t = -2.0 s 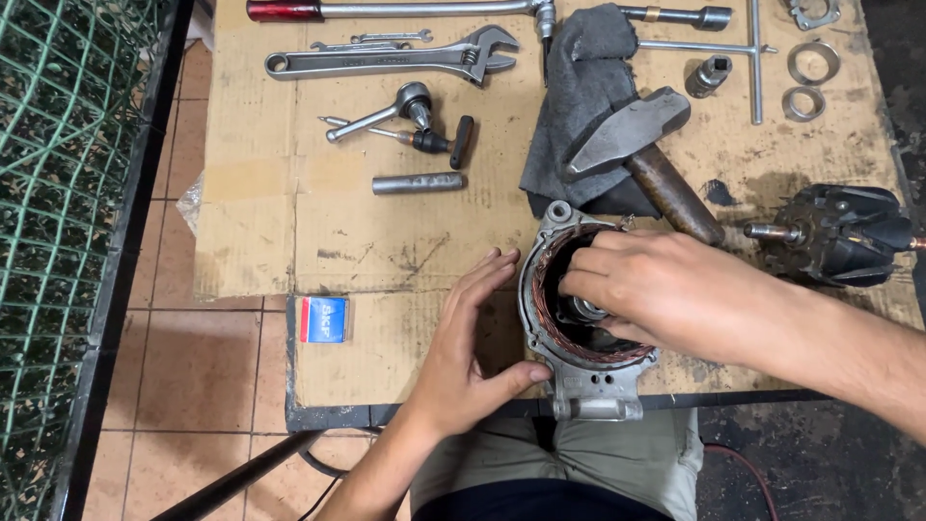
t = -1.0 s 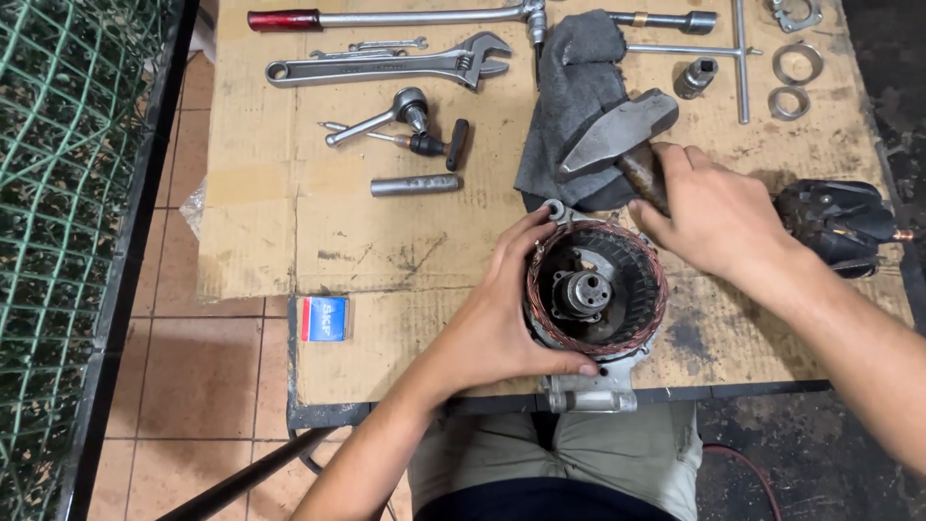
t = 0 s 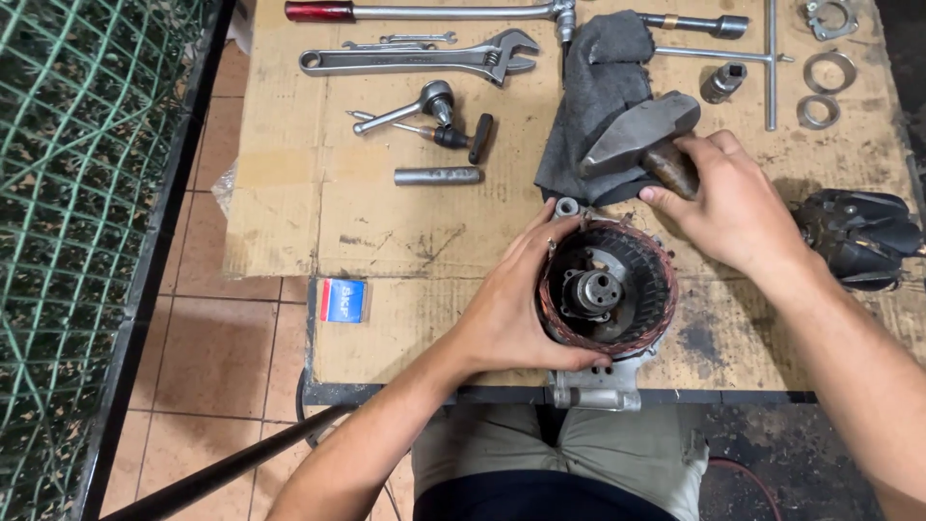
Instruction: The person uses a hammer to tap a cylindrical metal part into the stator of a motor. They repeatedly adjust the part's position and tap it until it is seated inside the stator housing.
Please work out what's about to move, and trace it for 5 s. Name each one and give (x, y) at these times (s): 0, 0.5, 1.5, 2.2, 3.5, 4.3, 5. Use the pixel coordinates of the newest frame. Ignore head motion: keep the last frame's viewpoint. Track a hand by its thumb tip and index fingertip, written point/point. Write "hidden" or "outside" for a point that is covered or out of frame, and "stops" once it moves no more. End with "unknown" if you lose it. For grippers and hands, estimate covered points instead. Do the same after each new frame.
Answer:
hammer with wooden handle: (653, 146) (669, 118) (612, 218) (618, 250) (572, 301) (584, 310) (584, 309)
motor stator housing with copper windings: (605, 297) (497, 319) (437, 327) (431, 328) (382, 363) stops
small blue and red SKF box: (342, 300) (342, 300) (326, 280) (368, 196) stops
left hand: (599, 363)/(578, 220) (498, 389)/(450, 253) (344, 306)/(332, 260) (404, 416)/(373, 263) (386, 363)/(407, 355) (432, 325)/(440, 339) (417, 324)/(429, 337)
right hand: (648, 203)/(676, 149) (660, 179)/(694, 119) (626, 302)/(613, 272) (636, 324)/(627, 331) (591, 356)/(571, 351) (603, 370)/(577, 350) (601, 363)/(587, 367)

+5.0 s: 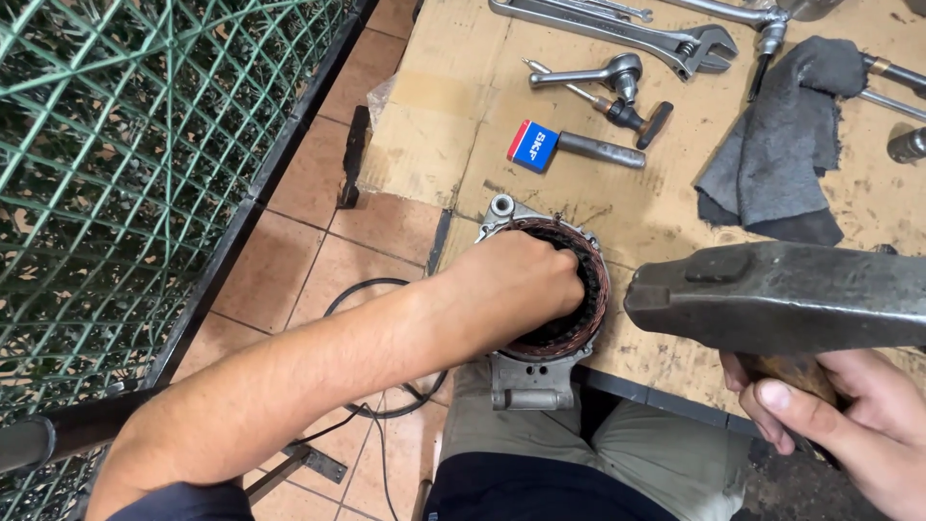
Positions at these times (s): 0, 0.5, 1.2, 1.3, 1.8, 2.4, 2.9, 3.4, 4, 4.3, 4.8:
hammer with wooden handle: (781, 318) (779, 321) (770, 319) (768, 317) (676, 291) (672, 272) (759, 217) (722, 222) (698, 206) stops
motor stator housing with copper windings: (547, 316) (547, 316) (547, 316) (547, 316) (524, 303) (526, 306) (535, 304) (548, 298) (532, 306) stops
cylindrical metal part with holes: (533, 296) (533, 296) (533, 296) (533, 296) (533, 296) (533, 296) (533, 296) (533, 296) (521, 321) (522, 319) (538, 293)
left hand: (539, 287)/(544, 304) (542, 289)/(543, 303) (521, 317)/(544, 244) (489, 316)/(475, 234) (534, 371)/(482, 226) (530, 363)/(484, 228) (536, 363)/(479, 231) (542, 330)/(510, 313) (475, 337)/(485, 296) (484, 327)/(489, 290) (487, 329)/(490, 290)
right hand: (760, 377)/(728, 378) (757, 380)/(729, 384) (768, 379)/(748, 394) (763, 377)/(748, 401) (694, 361)/(705, 350) (654, 333)/(693, 343) (757, 267)/(780, 231) (731, 257)/(770, 204) (538, 296)/(524, 304) (539, 293)/(534, 305) (610, 260)/(558, 280)

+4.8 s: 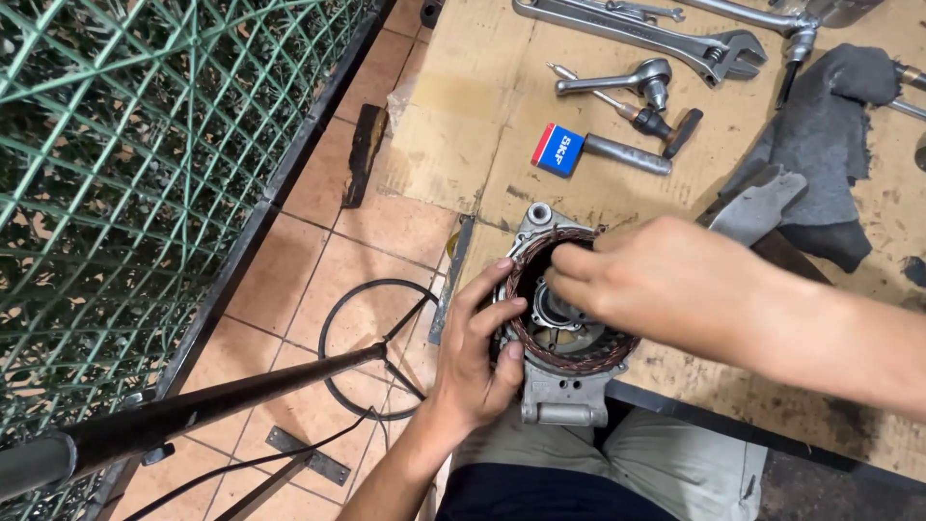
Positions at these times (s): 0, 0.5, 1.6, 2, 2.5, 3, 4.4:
hammer with wooden handle: (758, 220) (758, 220) (758, 220) (758, 220) (749, 234) (804, 240) (785, 241)
motor stator housing with copper windings: (564, 314) (565, 314) (565, 314) (565, 314) (571, 315) (574, 317) (589, 324)
left hand: (514, 341)/(517, 301) (513, 341)/(518, 302) (514, 343)/(518, 301) (515, 343)/(519, 301) (563, 380)/(511, 246) (568, 375)/(510, 253) (574, 376)/(524, 254)
right hand: (638, 271)/(584, 290) (604, 280)/(568, 288) (597, 315)/(558, 283) (627, 345)/(563, 267) (735, 285)/(795, 231) (813, 285)/(769, 264) (777, 280)/(800, 258)

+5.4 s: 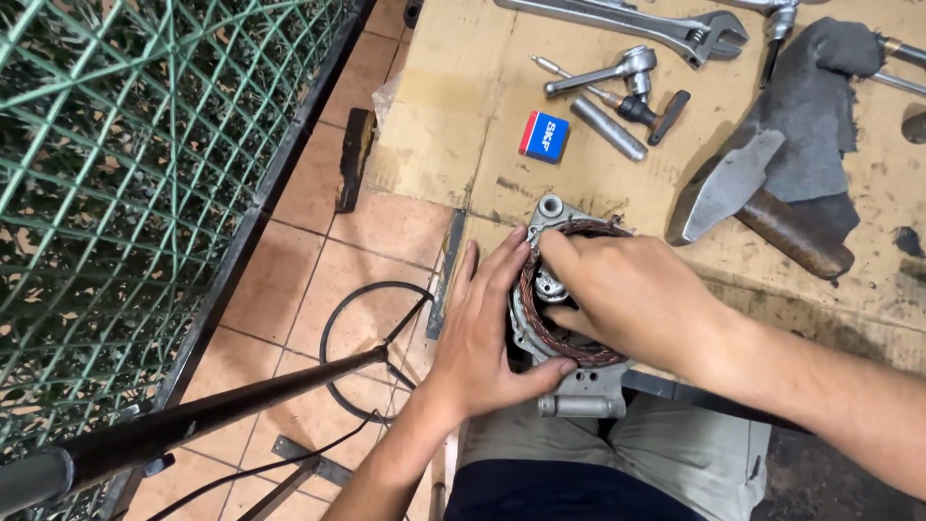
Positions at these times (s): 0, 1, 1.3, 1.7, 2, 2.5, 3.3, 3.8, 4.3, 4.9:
hammer with wooden handle: (748, 201) (748, 201) (748, 201) (748, 201) (748, 201) (748, 201) (745, 194) (808, 295) (886, 220) (823, 213)
cylindrical metal part with holes: (551, 285) (574, 299) stops
left hand: (573, 361)/(527, 245) (572, 362)/(528, 247) (573, 361)/(528, 248) (571, 362)/(527, 249) (572, 363)/(526, 248) (574, 365)/(530, 250) (587, 377)/(534, 228) (586, 372)/(537, 228) (581, 370)/(542, 236) (585, 367)/(547, 236)
right hand: (556, 320)/(566, 264) (606, 330)/(573, 287) (604, 331)/(570, 288) (609, 325)/(580, 290) (609, 326)/(576, 288) (715, 271)/(717, 211) (758, 242)/(784, 205) (796, 363)/(800, 286) (712, 338)/(729, 283) (806, 258)/(820, 206)

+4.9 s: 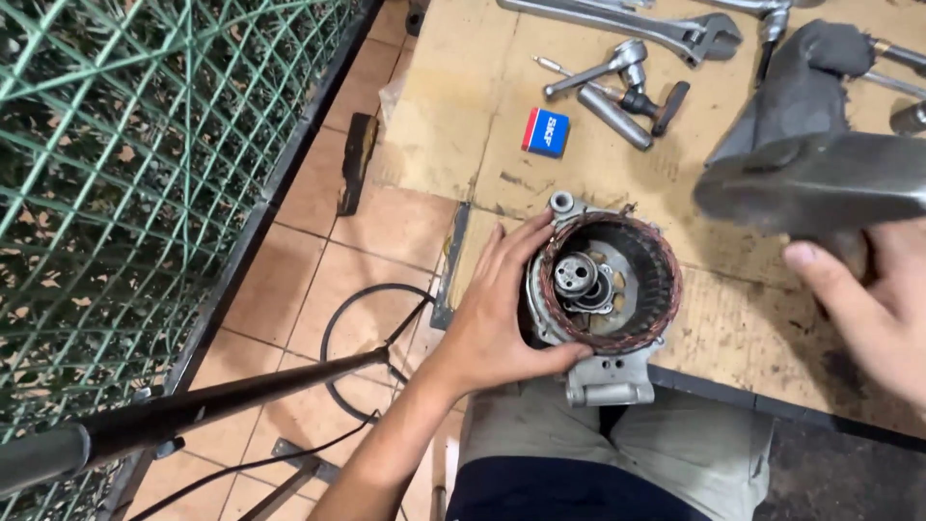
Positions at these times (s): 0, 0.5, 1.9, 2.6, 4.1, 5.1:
hammer with wooden handle: (817, 200) (755, 187) (759, 189) (759, 189) (748, 193) (674, 269)
cylindrical metal part with holes: (574, 274) (574, 274) (587, 288) (587, 286) (591, 268) (591, 268)
right hand: (802, 245)/(815, 195) (762, 203)/(809, 171) (620, 297)/(582, 278) (618, 317)/(584, 281) (756, 241)/(786, 209) (685, 319)/(673, 304)

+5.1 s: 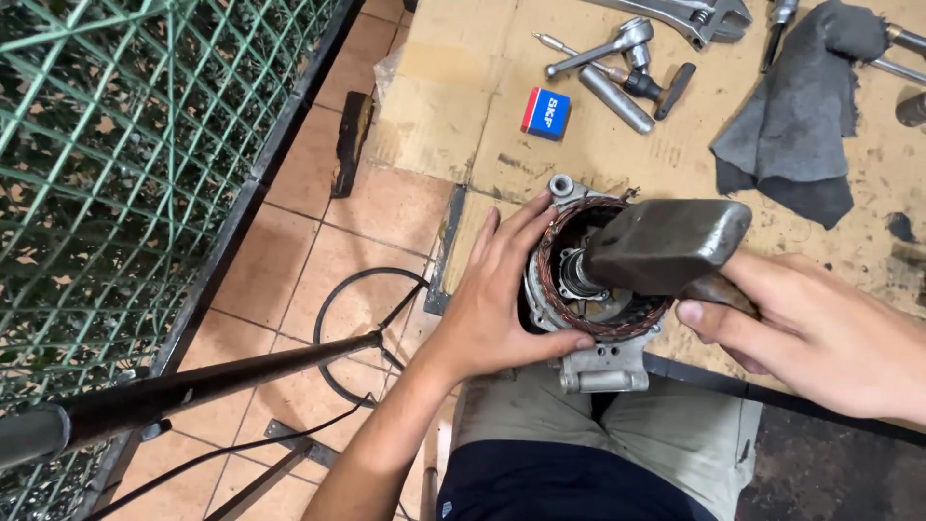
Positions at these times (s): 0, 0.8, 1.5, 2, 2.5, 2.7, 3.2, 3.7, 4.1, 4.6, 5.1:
hammer with wooden handle: (677, 258) (666, 284) (783, 164) (780, 157) stops
motor stator housing with copper windings: (596, 284) (611, 287) (620, 281) (616, 282) stops
cylindrical metal part with holes: (579, 268) (579, 268) (579, 268) (579, 268) (595, 252) (636, 239) (603, 268) stops
left hand: (592, 346)/(554, 207) (600, 342)/(573, 213) stops
right hand: (686, 309)/(674, 294) (695, 337)/(689, 331) (775, 194)/(825, 174) (609, 309)/(609, 246) (596, 293)/(604, 242) (629, 290)/(618, 217) (632, 306)/(605, 267) (635, 309)/(595, 269) (636, 312)/(596, 273) (630, 314)/(590, 271) (632, 306)/(586, 268)

